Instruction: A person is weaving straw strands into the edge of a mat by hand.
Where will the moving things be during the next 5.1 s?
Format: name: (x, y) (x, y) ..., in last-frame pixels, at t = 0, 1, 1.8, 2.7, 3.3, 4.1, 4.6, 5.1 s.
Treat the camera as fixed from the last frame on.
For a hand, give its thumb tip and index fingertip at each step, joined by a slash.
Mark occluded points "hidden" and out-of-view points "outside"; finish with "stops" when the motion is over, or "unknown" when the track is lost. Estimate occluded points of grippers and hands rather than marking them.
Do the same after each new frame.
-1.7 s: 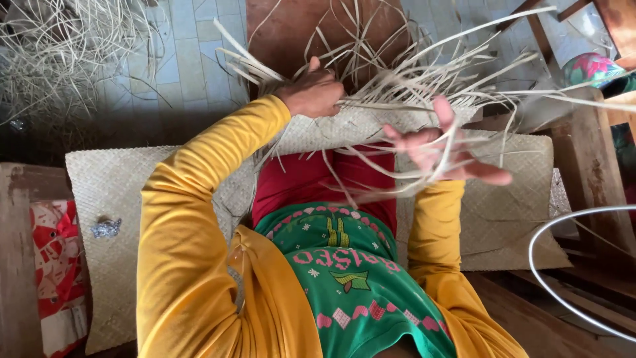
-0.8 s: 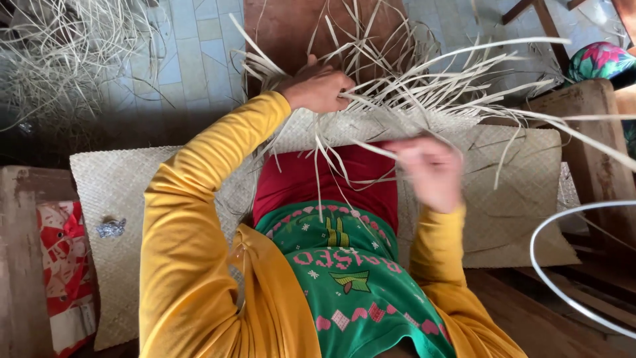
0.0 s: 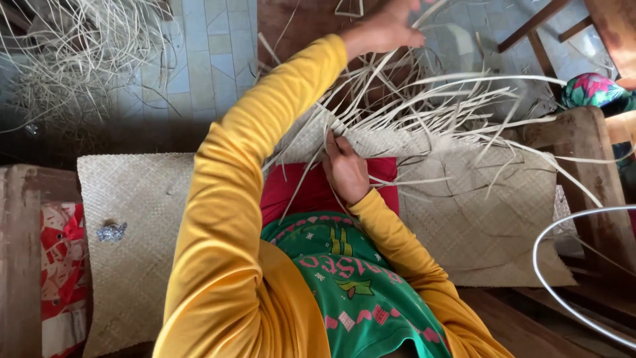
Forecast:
left hand: (414, 42)/(423, 22) (297, 97)/(300, 105) (301, 90)/(294, 104) (299, 96)/(292, 107) (302, 107)/(297, 115) (307, 104)/(299, 110) (304, 98)/(301, 106) (306, 105)/(300, 108)
right hand: (325, 157)/(329, 131) (328, 105)/(321, 105) (320, 95)/(327, 91) (317, 128)/(313, 121) (318, 119)/(310, 118) (326, 101)/(326, 102) (314, 128)/(314, 119) (333, 117)/(333, 105)

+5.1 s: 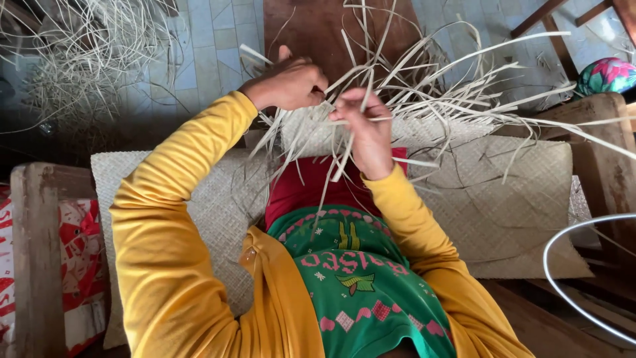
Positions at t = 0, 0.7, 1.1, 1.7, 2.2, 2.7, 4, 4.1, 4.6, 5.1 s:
left hand: (315, 96)/(309, 99) (322, 99)/(315, 105) (313, 106)/(307, 107) (318, 99)/(313, 105) (321, 92)/(309, 102) (321, 98)/(318, 102) (322, 106)/(310, 106) (325, 105)/(311, 104) stops
right hand: (342, 109)/(343, 97) (326, 123)/(322, 117) (374, 90)/(368, 84) (340, 100)/(339, 100) (327, 121)/(324, 113) (340, 114)/(340, 102) (350, 109)/(346, 105) (346, 106)/(344, 105) (328, 125)/(326, 121) (357, 121)/(361, 107)

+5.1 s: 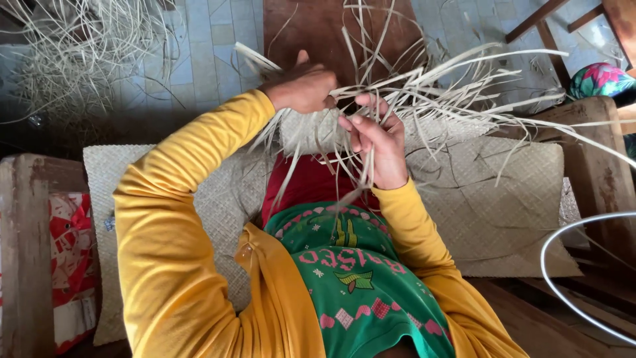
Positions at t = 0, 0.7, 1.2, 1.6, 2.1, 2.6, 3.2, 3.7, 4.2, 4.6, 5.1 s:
left hand: (327, 103)/(314, 104) (334, 103)/(321, 104) (335, 102)/(322, 103) (336, 103)/(323, 105) (326, 111)/(322, 108) (342, 103)/(331, 105) (359, 89)/(356, 96) outside (319, 45)/(326, 50) (303, 93)/(308, 89) (280, 74)/(283, 76)
right hand: (357, 120)/(362, 107) (341, 142)/(342, 124) (332, 133)/(324, 123) (335, 129)/(333, 124) (428, 79)/(400, 75) (354, 164)/(322, 126) (334, 180)/(283, 153) (293, 214)/(274, 176) (366, 196)/(350, 160) (316, 108)/(313, 93) (312, 102)/(311, 100)

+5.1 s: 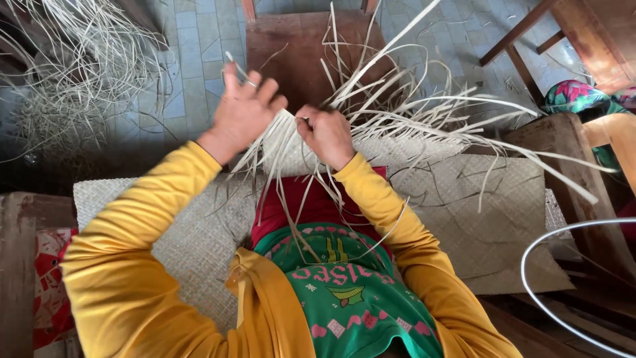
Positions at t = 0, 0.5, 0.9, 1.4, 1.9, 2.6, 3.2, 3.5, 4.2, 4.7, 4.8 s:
left hand: (269, 96)/(272, 98) (172, 78)/(189, 49) (317, 235)/(328, 223) (307, 200)/(310, 199) (337, 212)/(348, 208) (342, 150)/(348, 125) (349, 133)/(350, 123) (353, 128)/(350, 122) (343, 128)/(347, 113) (355, 143)/(361, 138) (353, 126)/(363, 120)
right hand: (301, 121)/(300, 119) (315, 128)/(314, 101) (375, 181)/(369, 173) (327, 188)/(327, 182) (355, 178)/(359, 173) (365, 152)/(357, 147) (366, 142)/(355, 134) (354, 128)/(358, 139) (355, 138)/(353, 134) (379, 149)/(389, 105) (381, 143)/(412, 69)

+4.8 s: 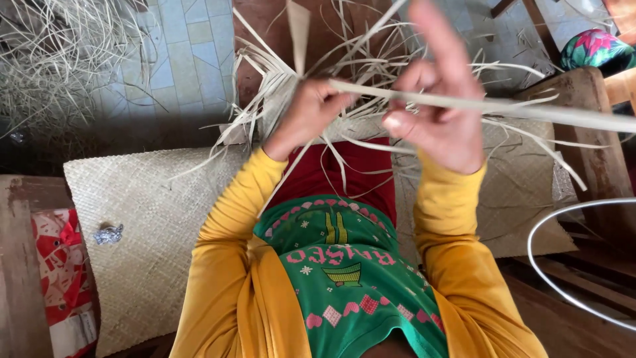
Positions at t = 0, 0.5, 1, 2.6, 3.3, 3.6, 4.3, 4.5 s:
left hand: (349, 96)/(360, 89) outside (274, 11)/(275, 32) (248, 10)/(258, 7) (296, 87)/(295, 92) (292, 89)/(282, 99) (287, 89)/(285, 99) (292, 94)/(290, 104)
right hand: (378, 115)/(411, 23) (306, 108)/(301, 82) (326, 159)/(314, 147) (344, 129)/(348, 113) (413, 138)/(407, 136) (417, 129)/(407, 134) (443, 123)/(425, 115) (447, 115)/(430, 105)

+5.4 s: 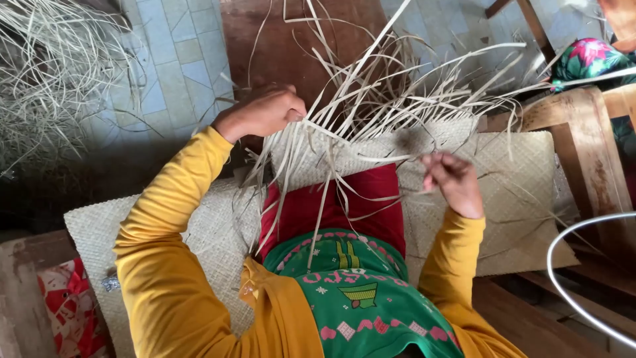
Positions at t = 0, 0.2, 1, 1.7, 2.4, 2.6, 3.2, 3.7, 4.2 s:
left hand: (297, 118)/(288, 126) (298, 116)/(293, 123) (296, 109)/(294, 118) (297, 114)/(294, 120) (304, 110)/(296, 118) (306, 111)/(301, 118) (312, 116)/(297, 127) stops
right hand: (428, 161)/(422, 165) (338, 124)/(335, 120) (316, 110)/(320, 105) (301, 153)/(298, 130) (310, 168)/(309, 124) (317, 141)/(310, 138) (312, 133)/(313, 132) (385, 96)/(374, 93) (326, 119)/(328, 117)

